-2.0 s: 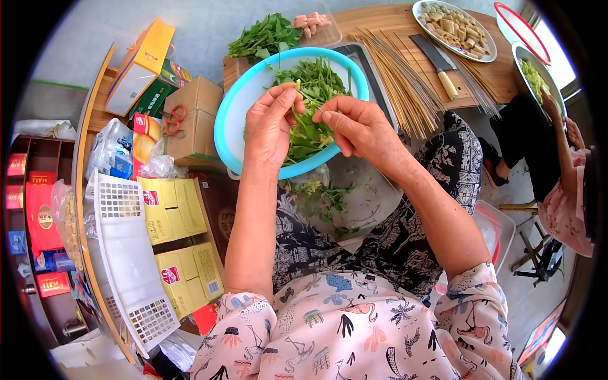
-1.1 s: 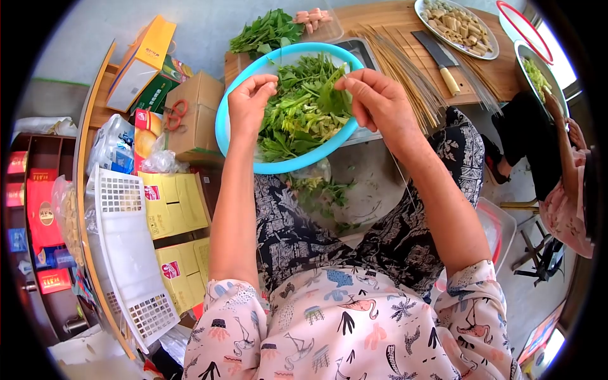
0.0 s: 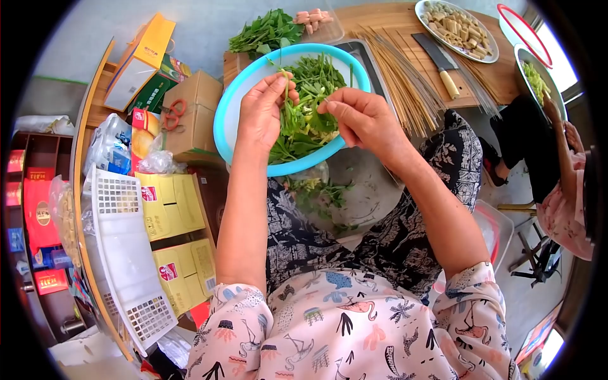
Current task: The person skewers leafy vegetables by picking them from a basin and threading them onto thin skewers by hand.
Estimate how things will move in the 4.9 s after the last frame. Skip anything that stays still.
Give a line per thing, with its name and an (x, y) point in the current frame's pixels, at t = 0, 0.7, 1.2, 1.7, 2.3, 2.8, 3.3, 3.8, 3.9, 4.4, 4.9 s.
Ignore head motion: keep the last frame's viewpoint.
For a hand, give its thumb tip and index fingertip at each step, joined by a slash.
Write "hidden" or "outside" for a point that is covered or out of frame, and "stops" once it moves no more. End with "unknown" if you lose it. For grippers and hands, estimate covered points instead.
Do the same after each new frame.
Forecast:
thin metal skewer with threaded greens: (323, 116) (322, 115) (321, 116) (320, 117) (322, 118) (345, 93) (346, 92) (342, 94) (343, 94) (341, 97) (327, 112)
leafy green sprig: (288, 103) (298, 105) (296, 105) (297, 107) (306, 120) hidden hidden hidden hidden hidden hidden
leafy green sprig: hidden hidden hidden hidden hidden hidden hidden (282, 107) (283, 109) (272, 99) (292, 104)
left hand: (282, 78)/(287, 75) (295, 81)/(302, 78) (295, 81)/(300, 78) (293, 83)/(303, 80) (308, 97)/(317, 94) (294, 98)/(296, 96) (290, 103)/(287, 103) (276, 89)/(279, 89) (277, 91)/(279, 91) (263, 78)/(264, 74) (293, 82)/(297, 79)

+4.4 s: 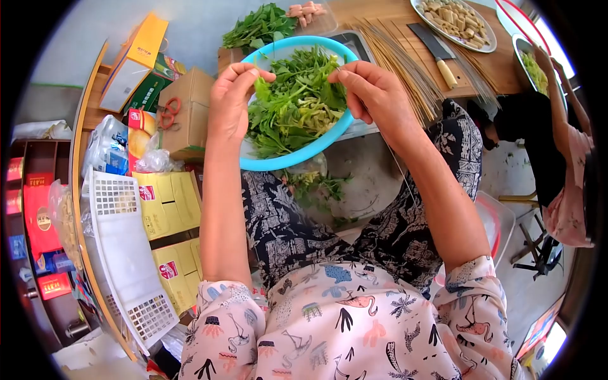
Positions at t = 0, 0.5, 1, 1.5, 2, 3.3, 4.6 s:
thin metal skewer with threaded greens: (333, 87) (319, 103) (316, 104) (315, 106) (314, 106) (336, 80) (312, 98)
leafy green sprig: (263, 92) (284, 97) (289, 96) (287, 97) (289, 99) hidden hidden
left hand: (253, 72)/(255, 68) (284, 75)/(288, 72) (291, 73)/(295, 69) (289, 74)/(294, 70) (292, 76)/(297, 73) (302, 134)/(305, 129) (264, 87)/(267, 85)
right hand: (345, 72)/(333, 83) (328, 92)/(323, 105) (325, 97)/(323, 107) (326, 97)/(322, 109) (324, 97)/(321, 109) (349, 67)/(338, 79) (322, 90)/(318, 101)

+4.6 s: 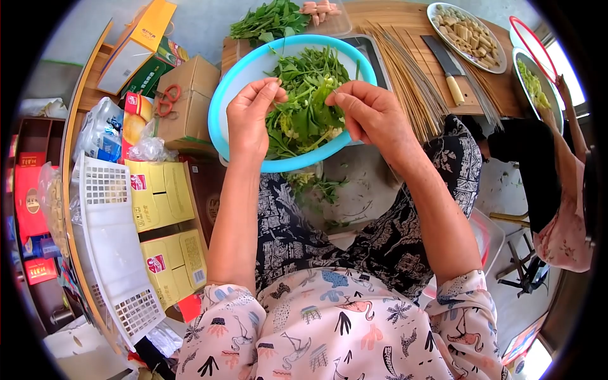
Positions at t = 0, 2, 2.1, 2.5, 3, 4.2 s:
thin metal skewer with threaded greens: (327, 104) (319, 112) (319, 112) (318, 113) (317, 115) (360, 78)
leafy green sprig: (289, 104) hidden (298, 109) (301, 110) (305, 114) hidden
right hand: (339, 97)/(332, 108) (332, 109)/(327, 120) (332, 108)/(327, 121) (332, 109)/(328, 121) (331, 111)/(326, 123) (375, 73)/(362, 81)

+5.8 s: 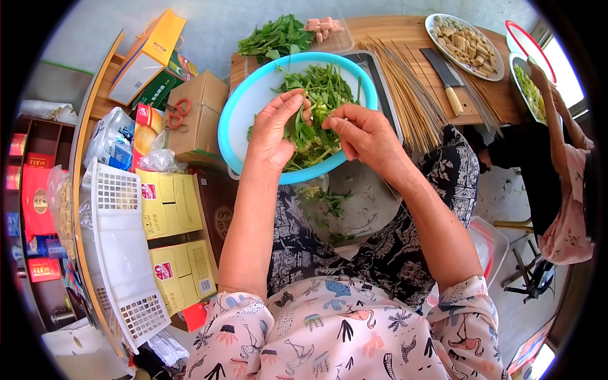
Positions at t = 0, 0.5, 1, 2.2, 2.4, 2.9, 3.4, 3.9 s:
thin metal skewer with threaded greens: hidden (323, 123) hidden (328, 117) (350, 98) (350, 99) (350, 101) (331, 117)
leafy green sprig: (296, 123) (297, 125) (297, 125) (309, 122) hidden hidden hidden hidden
leafy green sprig: hidden hidden hidden hidden hidden hidden (261, 85) (289, 111)
left hand: (299, 96)/(301, 92) (299, 94)/(302, 93) (301, 94)/(304, 94) (310, 103)/(310, 96) (292, 94)/(294, 91) (303, 106)/(302, 103) (251, 77)/(254, 69) (287, 93)/(294, 86)

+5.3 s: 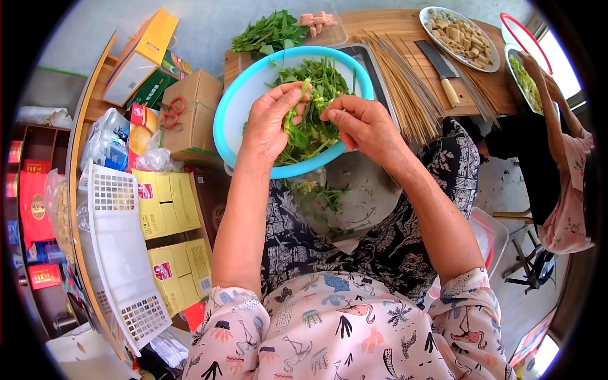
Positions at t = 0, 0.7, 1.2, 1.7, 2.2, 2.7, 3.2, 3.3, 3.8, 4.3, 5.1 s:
thin metal skewer with threaded greens: (321, 114) (345, 78) (350, 79) (351, 80) (322, 109) (322, 110) (321, 111) (320, 111) (319, 112) (318, 113) (313, 123)
leafy green sprig: hidden hidden hidden (316, 108) (288, 113) (293, 114) (294, 116) (293, 117) (293, 116) (293, 119) (286, 130)
left hand: (297, 90)/(305, 85) (283, 89)/(287, 86) (315, 110)/(311, 108) (313, 99)/(311, 98) (290, 84)/(294, 77) (294, 85)/(295, 81) (296, 88)/(298, 83) (296, 88)/(299, 83) (296, 87)/(301, 83) (295, 90)/(299, 86) (285, 101)/(292, 99)
right hand: (333, 114)/(329, 124) (361, 84)/(343, 81) (368, 83)/(351, 79) (370, 86)/(353, 83) (338, 113)/(328, 117) (336, 115)/(327, 118) (335, 116)/(326, 119) (335, 116)/(326, 119) (334, 117)/(325, 120) (333, 117)/(325, 121) (328, 126)/(318, 131)

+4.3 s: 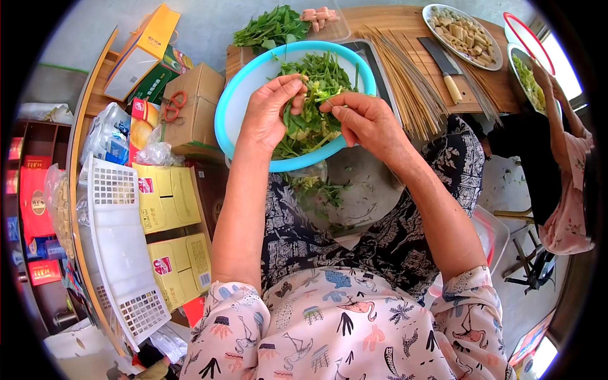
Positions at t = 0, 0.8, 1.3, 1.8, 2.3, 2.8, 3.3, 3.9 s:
thin metal skewer with threaded greens: (321, 105) (315, 115) (294, 138) (270, 168) (274, 190) (324, 163) (389, 122) (377, 124)
leafy green sprig: (295, 111) (288, 122) (275, 140) (253, 168) (252, 191) hidden hidden hidden
left hand: (298, 82)/(302, 78) (288, 93)/(295, 91) (271, 118)/(279, 113) (252, 146)/(268, 128) (253, 169)/(266, 159) (228, 152)/(239, 137) (280, 140)/(282, 140) (261, 93)/(268, 93)
right hand: (336, 110)/(327, 114) (331, 119)/(320, 124) (314, 140)/(305, 148) (283, 158)/(284, 171) (296, 188)/(300, 196) (361, 159)/(348, 171) (421, 127)/(404, 132) (400, 132)/(386, 139)

